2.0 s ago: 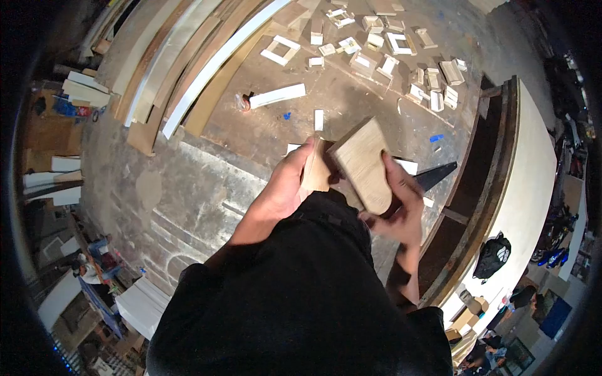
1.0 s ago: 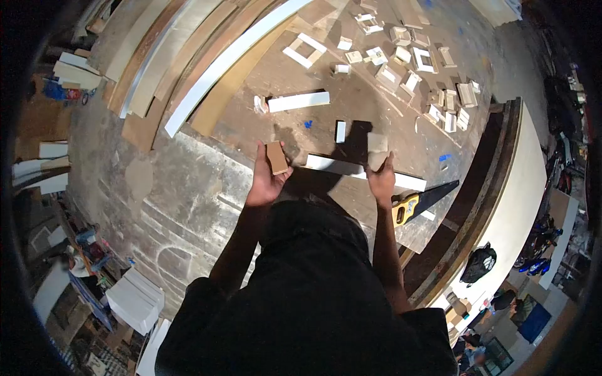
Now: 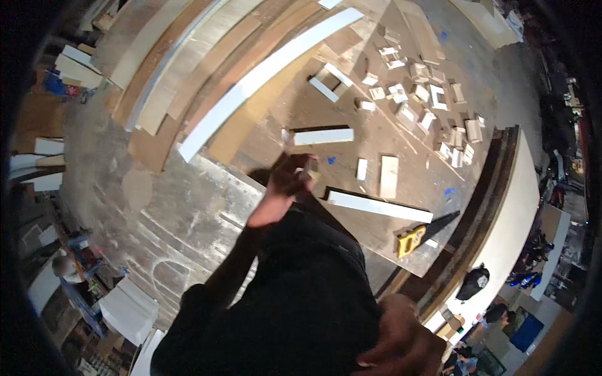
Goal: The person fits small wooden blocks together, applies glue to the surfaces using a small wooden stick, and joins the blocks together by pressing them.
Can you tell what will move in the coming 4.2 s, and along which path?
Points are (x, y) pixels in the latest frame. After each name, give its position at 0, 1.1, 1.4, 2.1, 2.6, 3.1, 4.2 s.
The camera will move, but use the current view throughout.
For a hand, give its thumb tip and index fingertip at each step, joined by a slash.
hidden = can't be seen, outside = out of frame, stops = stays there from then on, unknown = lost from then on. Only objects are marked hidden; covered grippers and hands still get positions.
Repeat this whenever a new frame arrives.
white-faced wooden block: (309, 170) (304, 180) (312, 182) (361, 218) (365, 228) (367, 239) (370, 258)
small narrow wooden block: (361, 169) (361, 172) (368, 171) (389, 209) (393, 218) (394, 226) (399, 237)
left hand: (310, 179)/(312, 159) (319, 199)/(308, 163) (330, 203)/(315, 155) (375, 244)/(372, 183) (381, 257)/(373, 201) (382, 266)/(378, 218) (384, 279)/(387, 237)
right hand: (369, 284)/(363, 285) (360, 182)/(364, 161) (365, 190)/(371, 159) (382, 253)/(397, 187) (391, 268)/(397, 198) (391, 277)/(401, 208) (391, 287)/(405, 213)

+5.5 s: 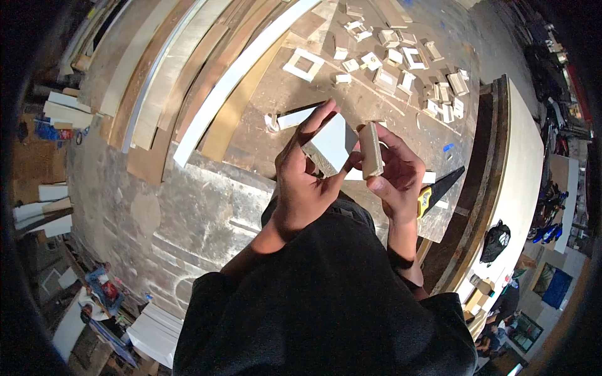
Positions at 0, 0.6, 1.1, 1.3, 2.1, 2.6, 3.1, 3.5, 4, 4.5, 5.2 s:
white-faced wooden block: (330, 144) (375, 151) (384, 159) (384, 159) (382, 156) (383, 157) (383, 158) (383, 159) (389, 163) (395, 174) (391, 162)
small narrow wooden block: (371, 149) (396, 153) (406, 161) (407, 160) (404, 158) (406, 158) (405, 161) (405, 159) (408, 165) (413, 172) (412, 161)
left hand: (355, 154)/(332, 103) (382, 184)/(353, 104) (388, 197)/(368, 115) stops
right hand: (364, 184)/(374, 125) (391, 187)/(397, 129) (400, 206)/(403, 134) (403, 202)/(406, 133) (395, 198)/(402, 134) (403, 198)/(401, 133) (403, 202)/(401, 134) (403, 201)/(401, 133) (399, 207)/(410, 139) (401, 218)/(411, 153) (403, 205)/(409, 150)

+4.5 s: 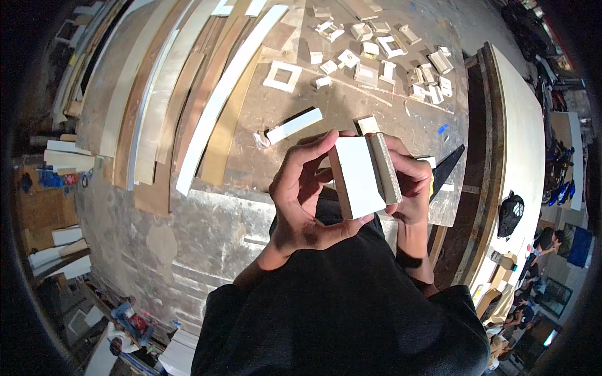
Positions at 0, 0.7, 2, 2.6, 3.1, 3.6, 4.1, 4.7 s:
white-faced wooden block: (357, 177) (354, 165) (308, 130) (303, 139) (313, 144) (336, 140) stops
small narrow wooden block: (385, 168) (382, 158) (389, 137) (355, 146) (352, 137) (370, 130) (368, 144) (367, 141)
left hand: (366, 218)/(335, 132) (367, 204)/(334, 125) (275, 130)/(308, 114) (288, 138)/(301, 126) (336, 172)/(301, 127) (334, 179)/(328, 122) (346, 177)/(320, 105) (347, 175)/(320, 106)
right hand: (379, 218)/(380, 149) (379, 204)/(378, 146) (381, 160)/(389, 121) (355, 171)/(358, 128) (343, 165)/(360, 120) (356, 156)/(378, 109) (356, 181)/(369, 116) (359, 176)/(367, 117)

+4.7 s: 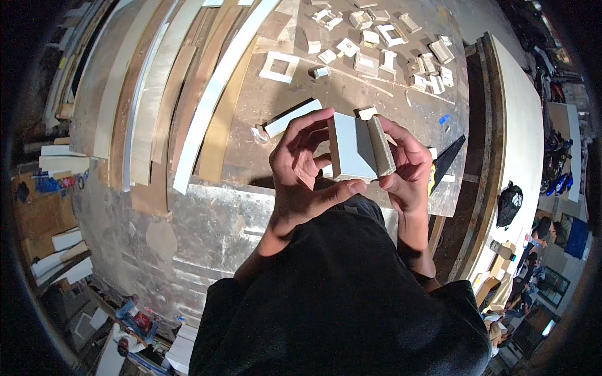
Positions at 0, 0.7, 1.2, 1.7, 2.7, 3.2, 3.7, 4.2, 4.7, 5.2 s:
white-faced wooden block: (352, 147) (354, 148) (356, 152) (356, 153) (377, 167) (354, 147) (345, 145) stops
small narrow wooden block: (381, 146) (384, 145) (386, 148) (385, 149) (402, 158) (381, 142) (372, 139) stops
left hand: (362, 185)/(330, 109) (366, 185)/(331, 110) (367, 192)/(333, 114) (367, 193)/(332, 118) (386, 210)/(348, 127) (369, 191)/(330, 116) (360, 182)/(315, 119) (362, 182)/(318, 120) stops
right hand: (374, 185)/(380, 118) (378, 186)/(382, 118) (380, 190)/(381, 122) (381, 190)/(381, 124) (402, 208)/(392, 126) (378, 188)/(379, 122) (373, 180)/(372, 124) (375, 177)/(374, 123) stops

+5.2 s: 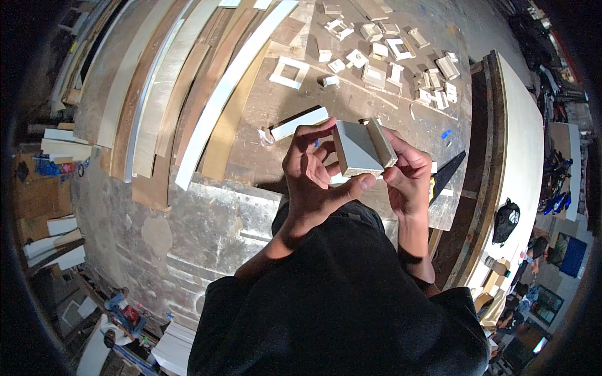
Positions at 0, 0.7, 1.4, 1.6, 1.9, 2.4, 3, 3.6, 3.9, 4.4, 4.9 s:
white-faced wooden block: (357, 148) (335, 150) (336, 156) (337, 159) (341, 162) (350, 161) (310, 159) (302, 158) (296, 154) stops
small narrow wooden block: (381, 143) (378, 146) (372, 156) (376, 162) (381, 163) (395, 161) (384, 162) (317, 164) (283, 156) (239, 168) (241, 171)
flat wooden glue stick: hidden hidden hidden hidden hidden hidden (266, 130) (266, 130) (267, 130) (267, 130) (276, 114)
small plastic bag of glue: (265, 136) (265, 136) (265, 136) (265, 136) (265, 136) (265, 136) (265, 136) (265, 136) (265, 136) (265, 136) (265, 118)
left hand: (371, 183)/(333, 121) (322, 163)/(331, 122) (348, 176)/(332, 140) (353, 181)/(338, 146) (361, 182)/(346, 150) (380, 175)/(364, 149) (324, 162)/(313, 153) (316, 182)/(301, 159) (286, 166)/(277, 153) (243, 169)/(245, 174) (246, 170)/(246, 177)
right hand: (381, 176)/(382, 130) (371, 180)/(383, 128) (375, 189)/(371, 139) (379, 193)/(375, 143) (385, 191)/(380, 147) (400, 181)/(393, 149) (402, 159)/(378, 157) (333, 153)/(314, 162) (291, 155)/(282, 158) (270, 152)/(257, 125) (264, 122)/(263, 109)

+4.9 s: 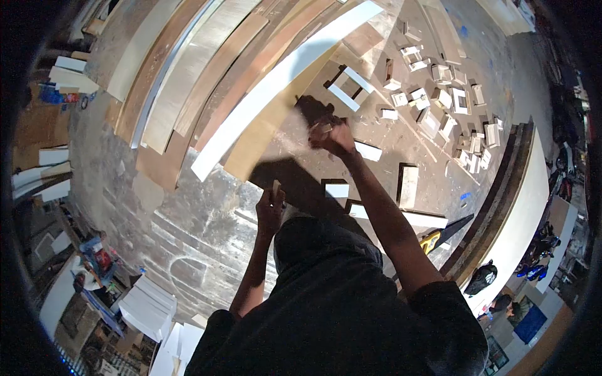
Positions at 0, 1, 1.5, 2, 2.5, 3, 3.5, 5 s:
small narrow wooden block: (276, 189) (283, 178) (307, 113) (311, 120) (312, 122) (314, 123) (296, 133) (388, 254)
flat wooden glue stick: (325, 131) (332, 122) (329, 117) (330, 122) (332, 124) (337, 124) (349, 132) (423, 245)
small plastic bag of glue: (316, 137) (320, 120) stops
left hand: (282, 191)/(279, 196) (293, 180)/(285, 179) (324, 128)/(314, 104) (329, 128)/(322, 112) (329, 129)/(323, 115) (329, 131)/(323, 117) (294, 129)/(299, 123) (386, 260)/(390, 235)
right hand: (313, 142)/(317, 127) (320, 125)/(329, 108) (325, 115)/(324, 114) (331, 122)/(328, 117) (334, 127)/(331, 120) (345, 120)/(345, 118) (372, 127)/(366, 132) (450, 263)/(439, 264)

